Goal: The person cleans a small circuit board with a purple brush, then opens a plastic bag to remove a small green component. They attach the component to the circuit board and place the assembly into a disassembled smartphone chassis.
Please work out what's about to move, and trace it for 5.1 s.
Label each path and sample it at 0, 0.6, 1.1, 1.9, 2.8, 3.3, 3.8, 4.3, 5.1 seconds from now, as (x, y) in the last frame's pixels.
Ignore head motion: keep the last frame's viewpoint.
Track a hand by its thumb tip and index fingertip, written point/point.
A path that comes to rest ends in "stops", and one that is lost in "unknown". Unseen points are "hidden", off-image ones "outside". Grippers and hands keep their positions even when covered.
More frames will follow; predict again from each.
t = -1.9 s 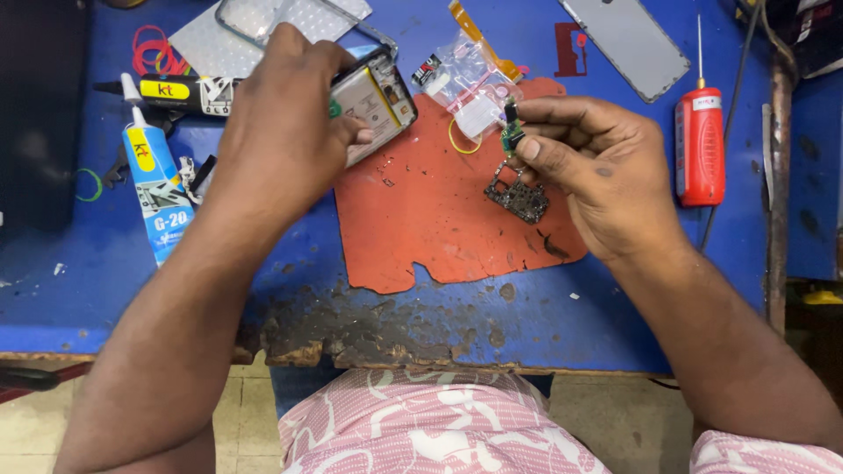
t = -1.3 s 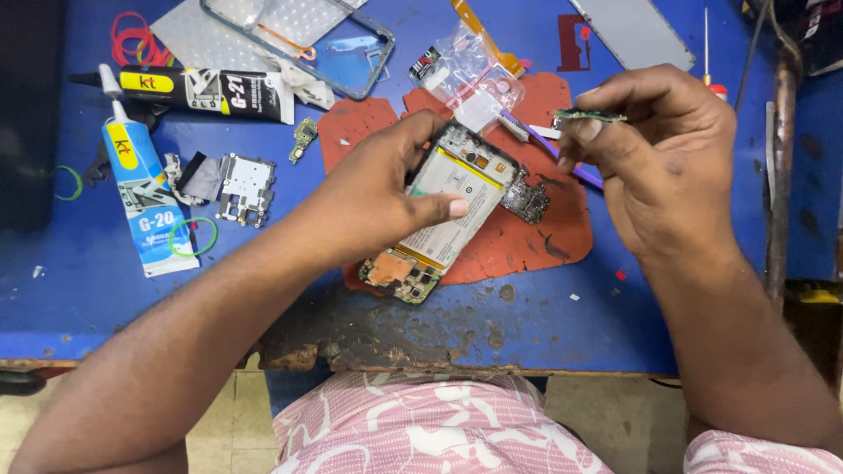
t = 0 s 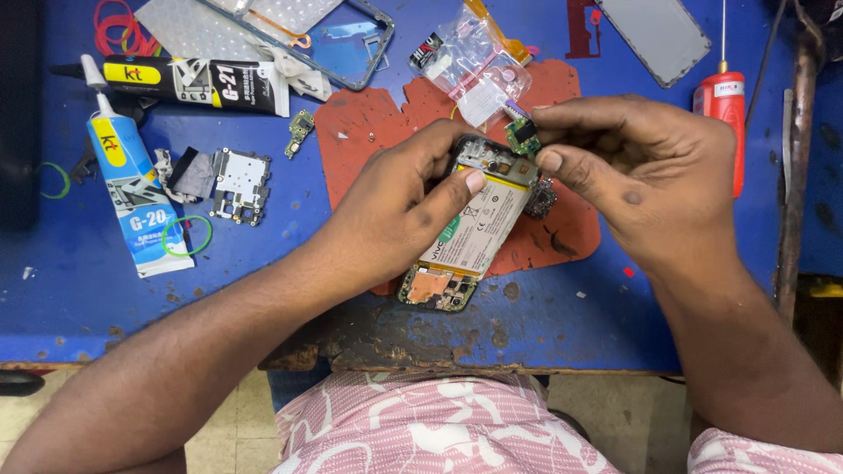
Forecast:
small green circuit board: (523, 134) (524, 161) (520, 162) (496, 152) (490, 156) (490, 157) (491, 158) (488, 157) (484, 156)
left hand: (479, 178)/(486, 150) (474, 172)/(484, 141) (472, 174)/(483, 139) (466, 177)/(487, 137) (470, 181)/(487, 142) (466, 184)/(487, 141) (468, 181)/(486, 141) (466, 183)/(484, 142) (469, 159)/(489, 142)
right hand: (550, 155)/(549, 115) (551, 171)/(558, 181) (546, 163)/(571, 188) (521, 154)/(529, 145) (515, 162)/(522, 149) (521, 164)/(526, 155) (519, 168)/(523, 155) (522, 173)/(518, 153) (512, 170)/(509, 147)

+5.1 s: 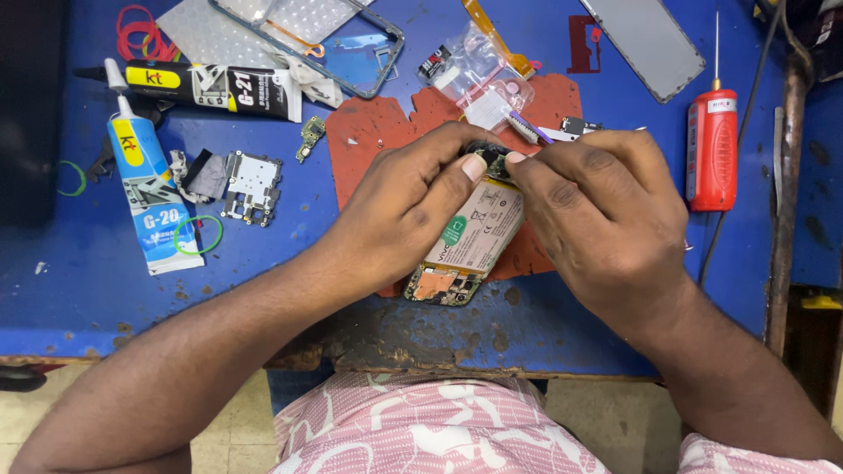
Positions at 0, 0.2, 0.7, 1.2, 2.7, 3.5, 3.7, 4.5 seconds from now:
right hand: (521, 176)/(520, 155) (524, 179)/(519, 156) (518, 177)/(507, 158) (521, 169)/(532, 160) (524, 156)/(529, 155) (519, 167)/(519, 153) (521, 163)/(520, 151) (522, 153)/(531, 147)

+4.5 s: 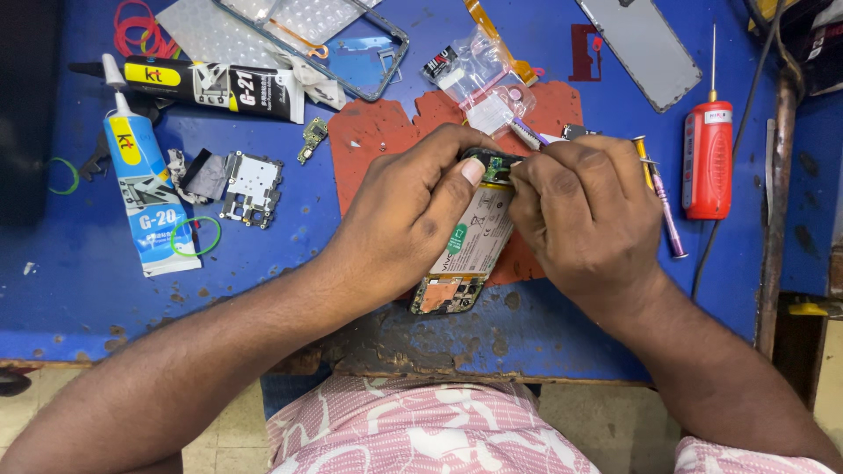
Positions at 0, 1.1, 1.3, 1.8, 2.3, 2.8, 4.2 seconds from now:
left hand: (477, 165)/(489, 153) (478, 175)/(492, 160) (479, 172)/(488, 160) (474, 170)/(489, 162) (476, 171)/(484, 162) (476, 172)/(484, 165) (485, 180)/(493, 169)
right hand: (525, 163)/(535, 157) (528, 175)/(520, 158) (526, 175)/(526, 162) (523, 176)/(520, 156) (516, 187)/(509, 172) (497, 183)/(512, 171) (512, 185)/(533, 175)

